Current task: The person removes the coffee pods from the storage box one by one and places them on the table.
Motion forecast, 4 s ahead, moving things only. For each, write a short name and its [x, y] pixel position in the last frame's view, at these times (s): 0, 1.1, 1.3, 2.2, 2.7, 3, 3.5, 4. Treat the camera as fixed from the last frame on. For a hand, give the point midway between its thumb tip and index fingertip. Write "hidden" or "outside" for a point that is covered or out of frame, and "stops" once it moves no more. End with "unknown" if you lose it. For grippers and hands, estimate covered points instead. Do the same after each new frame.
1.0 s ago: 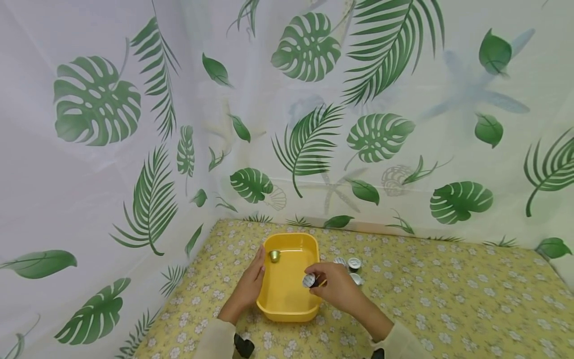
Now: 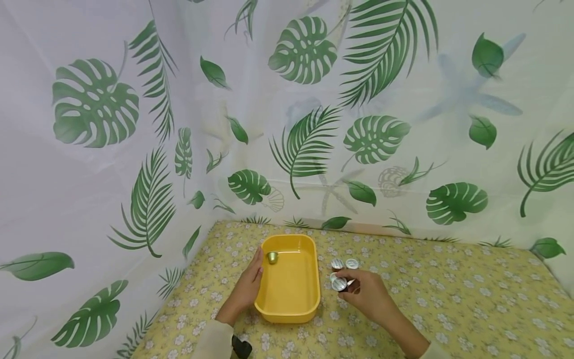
dark brown coffee pod with silver lid: [341, 284] [375, 281] [380, 279] [380, 269] [372, 266] stops
right hand: [341, 277] [371, 273] [376, 270] [376, 262] [370, 261] stops

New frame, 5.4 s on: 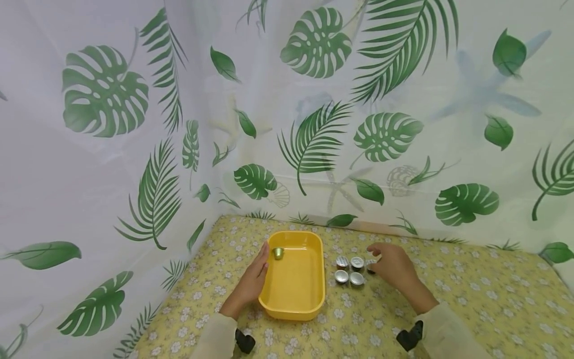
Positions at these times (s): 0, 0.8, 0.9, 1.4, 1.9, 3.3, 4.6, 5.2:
right hand: [368, 252] [336, 230] [332, 229] [315, 228] [304, 228] [289, 239] [290, 248] [290, 247]

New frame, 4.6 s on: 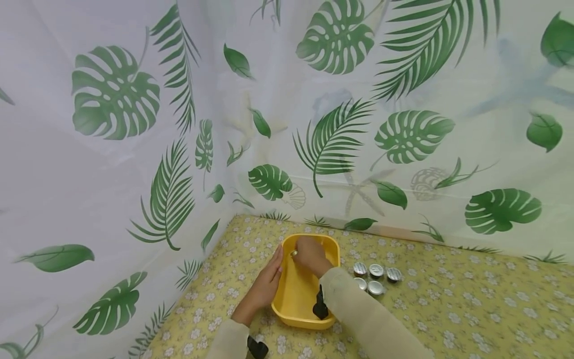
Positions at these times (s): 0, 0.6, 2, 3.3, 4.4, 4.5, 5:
green-gold coffee pod with silver lid: [294, 254] [295, 259] [311, 249] [360, 270] [400, 285] [401, 286] [402, 292]
right hand: [304, 251] [304, 251] [316, 246] [361, 263] [398, 278] [399, 278] [399, 284]

